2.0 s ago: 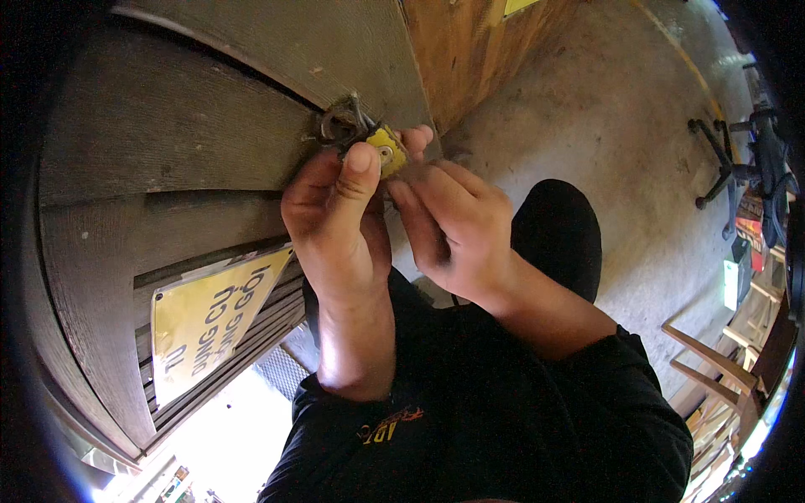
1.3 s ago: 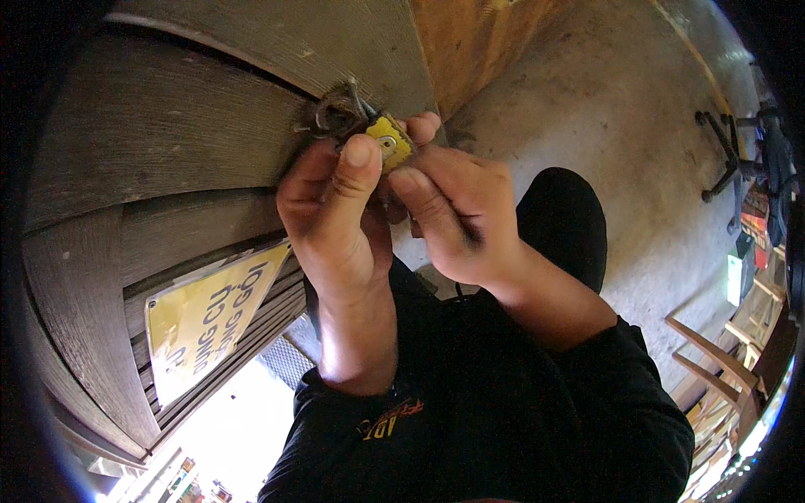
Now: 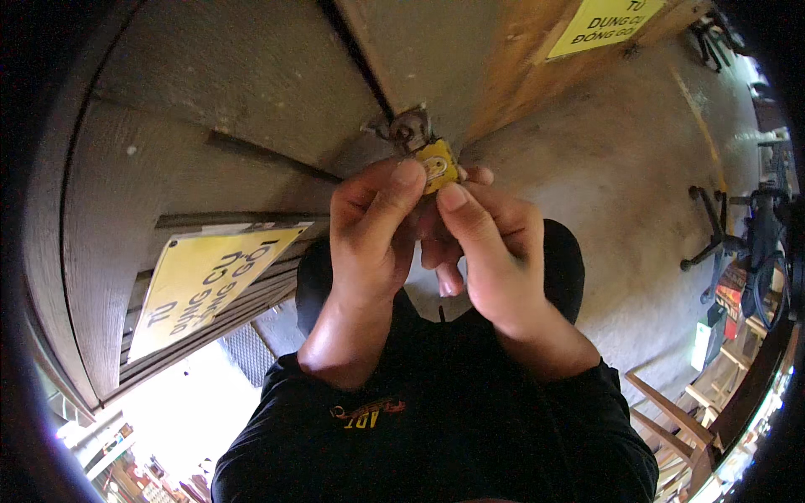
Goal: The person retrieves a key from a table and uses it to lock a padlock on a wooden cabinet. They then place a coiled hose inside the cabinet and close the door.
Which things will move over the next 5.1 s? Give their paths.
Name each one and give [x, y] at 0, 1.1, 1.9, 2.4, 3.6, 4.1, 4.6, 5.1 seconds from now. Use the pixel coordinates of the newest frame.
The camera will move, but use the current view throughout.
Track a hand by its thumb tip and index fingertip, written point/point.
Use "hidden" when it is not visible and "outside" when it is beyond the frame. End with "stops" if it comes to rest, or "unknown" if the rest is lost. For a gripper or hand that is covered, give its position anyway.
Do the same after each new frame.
yellow padlock: [435, 165] [446, 150] [462, 164] [455, 165] [454, 150] [451, 146] stops
left hand: [405, 158]/[450, 174] [418, 152]/[476, 173] [431, 171]/[468, 164] [409, 149]/[439, 147] [401, 159]/[429, 168] [411, 158]/[446, 170] [408, 142]/[449, 136] [410, 144]/[456, 147]
right hand: [455, 187]/[435, 240] [473, 186]/[459, 205] [470, 201]/[451, 213] [460, 180]/[438, 193] [435, 167]/[445, 181] [444, 157]/[432, 177] [471, 177]/[443, 199] [466, 176]/[456, 198]

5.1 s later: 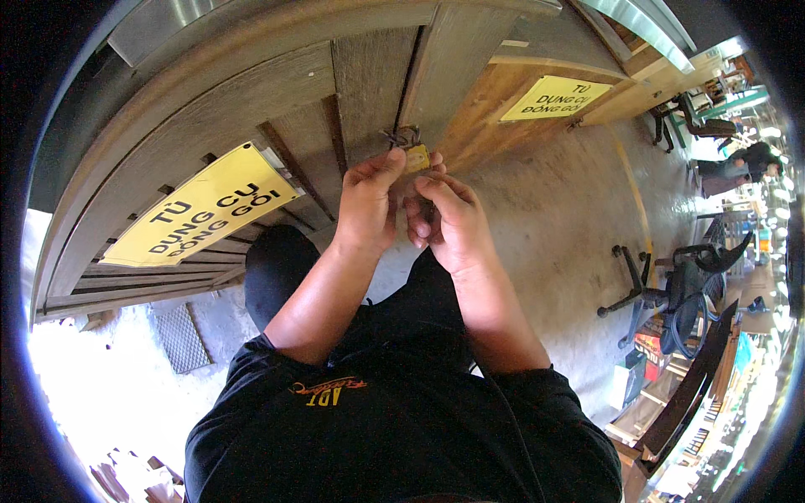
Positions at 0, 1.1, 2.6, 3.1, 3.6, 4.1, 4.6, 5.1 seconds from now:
bunch of metal keys: hidden hidden [405, 199] [462, 221] [426, 216] [441, 272] hidden hidden
left hand: [397, 150]/[423, 159] [400, 149]/[421, 156] [392, 148]/[414, 155] [388, 154]/[410, 154] [399, 196]/[406, 192] [374, 235]/[375, 239] [377, 161]/[366, 151] [382, 148]/[378, 149]
right hand: [427, 174]/[417, 189] [414, 184]/[406, 196] [428, 189]/[418, 205] [443, 206]/[438, 215] [435, 212]/[429, 221] [439, 264]/[436, 267] [378, 172]/[393, 161] [396, 167]/[396, 174]

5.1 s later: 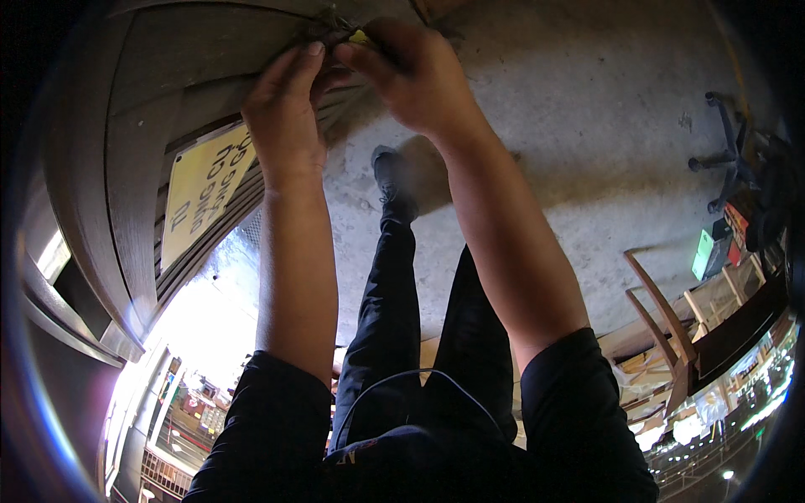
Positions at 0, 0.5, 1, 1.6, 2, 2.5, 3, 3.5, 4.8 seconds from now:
yellow padlock: [360, 40] [353, 44] [359, 45] [361, 43] [350, 56] [351, 55] [353, 56] [349, 54] [341, 57]
bunch of metal keys: hidden hidden hidden hidden [378, 112] [376, 122] [386, 149] hidden hidden
left hand: [316, 44]/[322, 40] [317, 57]/[333, 51] [316, 59]/[333, 51] [330, 66]/[329, 53] [325, 57]/[333, 54] [312, 56]/[339, 51] [312, 56]/[332, 43] [318, 59]/[338, 47] [370, 84]/[359, 68]
right hand: [346, 54]/[360, 53] [349, 54]/[372, 70] [348, 64]/[365, 68] [351, 56]/[359, 66] [378, 105]/[396, 89] [383, 103]/[382, 94] [388, 86]/[385, 81] [368, 90]/[381, 89] [360, 73]/[358, 57]

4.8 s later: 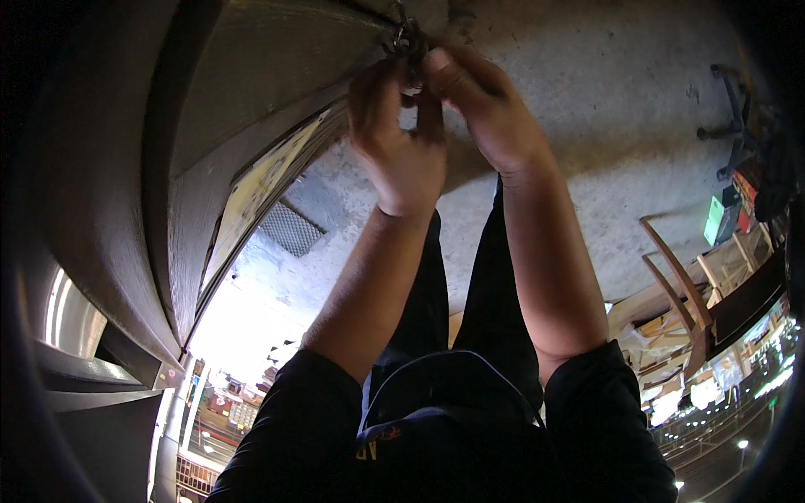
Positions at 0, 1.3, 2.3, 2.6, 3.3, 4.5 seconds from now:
yellow padlock: [413, 57] [402, 56] [406, 62] [405, 63] [400, 63] [418, 40]
left hand: [425, 81]/[416, 64] [437, 68]/[386, 40] [446, 70]/[399, 54] [445, 71]/[396, 54] [422, 85]/[379, 58] [380, 45]/[384, 38]
right hand: [422, 71]/[408, 51] [408, 75]/[395, 38] [422, 66]/[397, 60] [418, 57]/[392, 61] [428, 58]/[393, 69] [432, 59]/[442, 56]

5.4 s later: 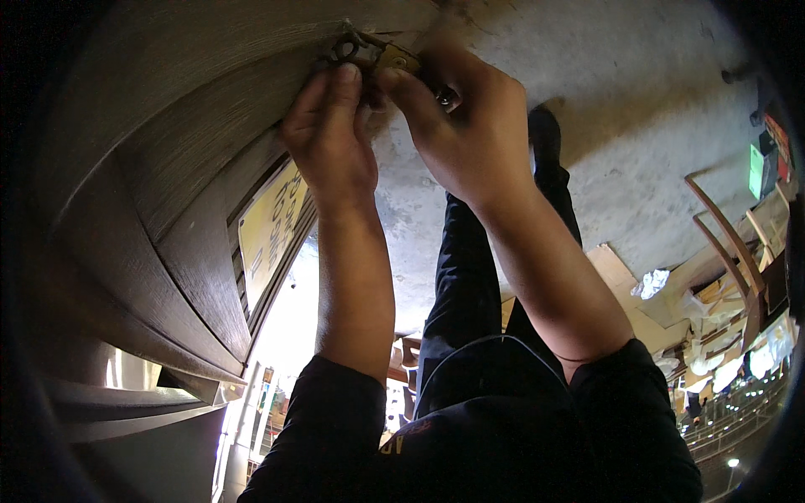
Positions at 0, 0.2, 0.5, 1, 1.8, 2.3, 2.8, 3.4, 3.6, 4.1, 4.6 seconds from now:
yellow padlock: [395, 63] [395, 62] [394, 61] [396, 56] [391, 77] [391, 69] [384, 65] [381, 71] [380, 61] [398, 47] [385, 31]
left hand: [343, 72]/[354, 58] [348, 71]/[359, 57] [349, 72]/[355, 54] [352, 72]/[355, 58] [347, 74]/[366, 65] [361, 79]/[364, 65] [336, 72]/[341, 58] [341, 51]/[360, 46] [339, 45]/[360, 37] [349, 46]/[367, 35] [360, 44]/[373, 36]
right hand: [391, 79]/[415, 83] [392, 81]/[414, 87] [390, 77]/[413, 91] [389, 72]/[402, 79] [383, 95]/[400, 102] [380, 89]/[400, 93] [383, 80]/[400, 80] [375, 77]/[376, 88] [366, 67]/[366, 76] [379, 52]/[389, 64] [380, 42]/[377, 53]

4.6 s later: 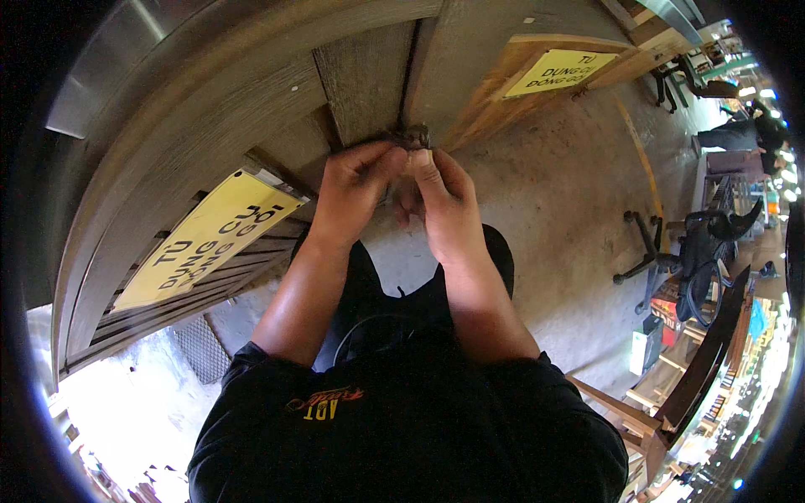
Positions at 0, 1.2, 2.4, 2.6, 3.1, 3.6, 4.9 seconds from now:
left hand: [398, 153]/[401, 157] [393, 142]/[398, 147] [392, 145]/[407, 157] [393, 144]/[408, 154] [395, 143]/[410, 154] [394, 141]/[408, 147] [398, 139]/[410, 139]
right hand: [418, 156]/[404, 166] [403, 175]/[384, 186] [421, 179]/[401, 192] [410, 176]/[389, 183] [406, 183]/[397, 182] [403, 176]/[397, 174] [423, 184]/[417, 183]

